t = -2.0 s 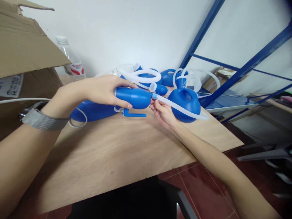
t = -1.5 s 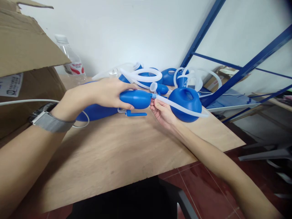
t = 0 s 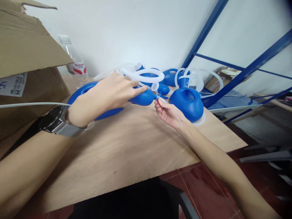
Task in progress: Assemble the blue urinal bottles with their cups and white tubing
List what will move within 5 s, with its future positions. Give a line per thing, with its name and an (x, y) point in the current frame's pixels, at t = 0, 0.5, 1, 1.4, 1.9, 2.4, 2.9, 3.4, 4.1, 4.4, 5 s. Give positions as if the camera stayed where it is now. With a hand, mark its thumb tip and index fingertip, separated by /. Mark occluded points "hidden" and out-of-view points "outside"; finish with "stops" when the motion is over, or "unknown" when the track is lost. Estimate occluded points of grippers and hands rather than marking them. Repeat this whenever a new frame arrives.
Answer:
blue urinal cup with handle: (143, 97) (140, 100) (140, 104) (140, 103) (136, 100) (136, 100) (140, 103) (138, 116) (139, 105) (139, 102) (139, 102)
long white corrugated tube: (200, 122) (186, 110) (195, 103) (193, 104) (187, 108) (184, 108) (186, 105) (191, 100) (187, 109) (187, 112) (192, 102)
left hand: (134, 102)/(148, 89) (138, 108)/(147, 90) (137, 113)/(136, 108) (137, 112)/(140, 102) (133, 108)/(137, 96) unknown
right hand: (154, 99)/(156, 100) (154, 99)/(153, 107) (156, 102)/(155, 110) (154, 100)/(153, 108) (157, 99)/(150, 103) (161, 91)/(150, 96) (168, 89)/(156, 96) (166, 96)/(153, 102) (158, 97)/(155, 98) (160, 98)/(155, 94) (153, 100)/(156, 98)

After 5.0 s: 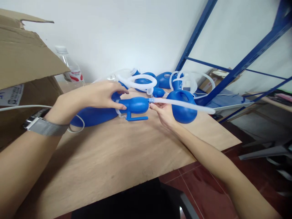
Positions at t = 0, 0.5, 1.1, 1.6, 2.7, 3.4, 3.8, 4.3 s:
blue urinal cup with handle: (135, 106) (138, 101) (185, 99) (186, 67) (138, 104) (157, 94) stops
blue urinal bottle: (95, 114) (99, 106) (113, 102) (123, 99) (122, 96) (128, 95) (133, 93) (134, 93)
long white corrugated tube: (185, 104) (180, 110) (224, 75) (198, 7) (171, 52) (195, 65) stops
blue urinal bottle: (182, 106) (182, 106) (182, 106) (182, 106) (182, 106) (183, 110) (180, 128) (187, 138)
coiled white tube with lid: (186, 82) (186, 82) (186, 82) (186, 82) (186, 82) (186, 82) (186, 82) (195, 89)
white plastic ring: hidden hidden hidden hidden hidden hidden (170, 89) (175, 96)
left hand: (127, 107)/(128, 95) (109, 104)/(108, 78) (120, 102)/(120, 83) (129, 100)/(125, 95) (133, 115)/(137, 106) (139, 115)/(145, 104) (146, 113)/(152, 101) (147, 109)/(152, 97)
right hand: (148, 104)/(151, 101) (151, 99)/(152, 99) (255, 66)/(226, 63) (185, 6)/(181, 30) (135, 78)/(136, 76) (184, 115)/(188, 102) (187, 129)/(185, 129) (201, 103)/(200, 94)

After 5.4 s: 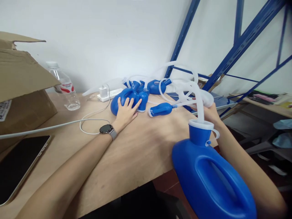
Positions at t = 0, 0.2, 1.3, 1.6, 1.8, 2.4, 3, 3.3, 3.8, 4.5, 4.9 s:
blue urinal bottle: (125, 102) (129, 102) (148, 95) stops
blue urinal bottle: (212, 179) (208, 174) (179, 136) (164, 126) (164, 118) stops
coiled white tube with lid: (192, 93) (182, 89) (123, 66) (112, 84) (109, 90) (127, 99) stops
blue urinal cup with handle: (161, 109) (150, 107) (104, 97) (104, 114) (102, 119) (96, 121) (109, 123) (112, 128) (114, 121) (115, 119) (111, 123)
translucent cap with tether: (150, 113) (145, 112) (99, 111) (100, 128) (98, 132) (73, 124) (86, 131) (89, 134) (81, 134) (93, 134) (90, 143)
white plastic ring: hidden hidden hidden hidden hidden hidden hidden hidden (100, 120) (103, 118) (97, 125)
white plastic ring: (201, 125) (195, 123) (158, 110) (151, 110) (147, 105) stops
left hand: (137, 111)/(141, 100) (139, 113)/(145, 104) (171, 142)/(164, 120) (164, 131)/(157, 116) (139, 129)/(138, 122) (97, 125)/(82, 113) (101, 132)/(94, 121) (103, 135)/(100, 122) (96, 132)/(88, 122) (100, 137)/(98, 120) (100, 132)/(99, 132)

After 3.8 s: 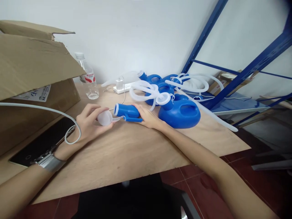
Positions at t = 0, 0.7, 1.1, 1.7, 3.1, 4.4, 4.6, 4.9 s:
blue urinal cup with handle: (128, 112) (129, 110) (126, 114) (124, 117) (129, 121) (127, 119) stops
translucent cap with tether: (105, 118) (113, 120) (112, 128) stops
white plastic ring: (116, 109) (118, 108) (115, 113) (112, 118) (115, 122) (114, 119) stops
left hand: (113, 119)/(107, 110) (116, 125)/(115, 110) (117, 120)/(115, 121) (117, 123)/(108, 127) (118, 128)/(114, 131) (119, 125)/(112, 126) (117, 125)/(112, 125) (115, 126)/(113, 125)
right hand: (132, 121)/(129, 104) (133, 119)/(131, 102) (133, 119)/(129, 104) (133, 122)/(125, 109) (131, 127)/(127, 111) (129, 125)/(127, 110) (129, 128)/(128, 110) (130, 128)/(129, 110)

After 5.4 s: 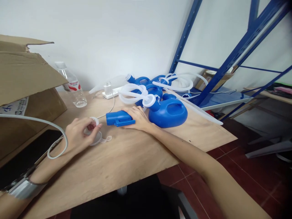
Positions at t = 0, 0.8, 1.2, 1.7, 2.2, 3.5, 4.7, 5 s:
blue urinal bottle: (168, 113) (168, 113) (162, 113) (163, 113) (164, 112) stops
coiled white tube with lid: (133, 94) (133, 94) (133, 94) (133, 94) (133, 94) (126, 95) (120, 97) (121, 99)
blue urinal cup with handle: (119, 119) (118, 128) stops
white plastic ring: (93, 124) (99, 124) (100, 123) (102, 125) stops
white plastic ring: (149, 101) (149, 101) (145, 100) (146, 100) (146, 98) (126, 95) (121, 98) (123, 101)
left hand: (100, 123)/(93, 130) (100, 127)/(104, 127) (100, 127)/(104, 126) (101, 127)/(106, 126) (101, 129)/(106, 126) (135, 105)/(132, 84) (128, 105)/(130, 87) (126, 105)/(132, 90)
right hand: (122, 128)/(120, 111) (152, 104)/(151, 94) (145, 101)/(146, 95) (148, 104)/(145, 96) (150, 103)/(153, 97) (146, 94)/(148, 90) (119, 107)/(120, 103) (117, 105)/(119, 106)

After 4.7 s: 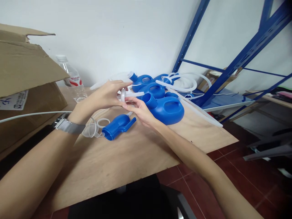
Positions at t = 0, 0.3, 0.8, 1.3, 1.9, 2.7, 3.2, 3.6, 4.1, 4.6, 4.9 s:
blue urinal bottle: (166, 110) (166, 110) (166, 110) (166, 110) (166, 110) (166, 110) (164, 111) (159, 113) stops
coiled white tube with lid: (122, 95) (123, 97) (124, 98) (115, 98) (116, 102) (123, 116) stops
white plastic ring: (123, 96) (125, 99) (128, 99) (127, 103) (132, 107) (139, 89) (137, 96) (138, 100) (137, 102) (139, 104) (138, 104)
left hand: (130, 103)/(133, 85) (128, 103)/(135, 88) (129, 105)/(138, 89) (118, 106)/(122, 85) (117, 114)/(120, 89) (143, 101)/(147, 79) (140, 105)/(140, 89) (143, 108)/(142, 97) (141, 110)/(143, 99) (138, 111)/(144, 100) (138, 112)/(142, 102)
right hand: (121, 105)/(122, 100) (119, 103)/(121, 104) (121, 100)/(119, 102) (124, 103)/(126, 105) (125, 107)/(129, 111) (132, 93)/(141, 75) (164, 99)/(164, 98) (155, 104)/(155, 99) (155, 103)/(158, 103) stops

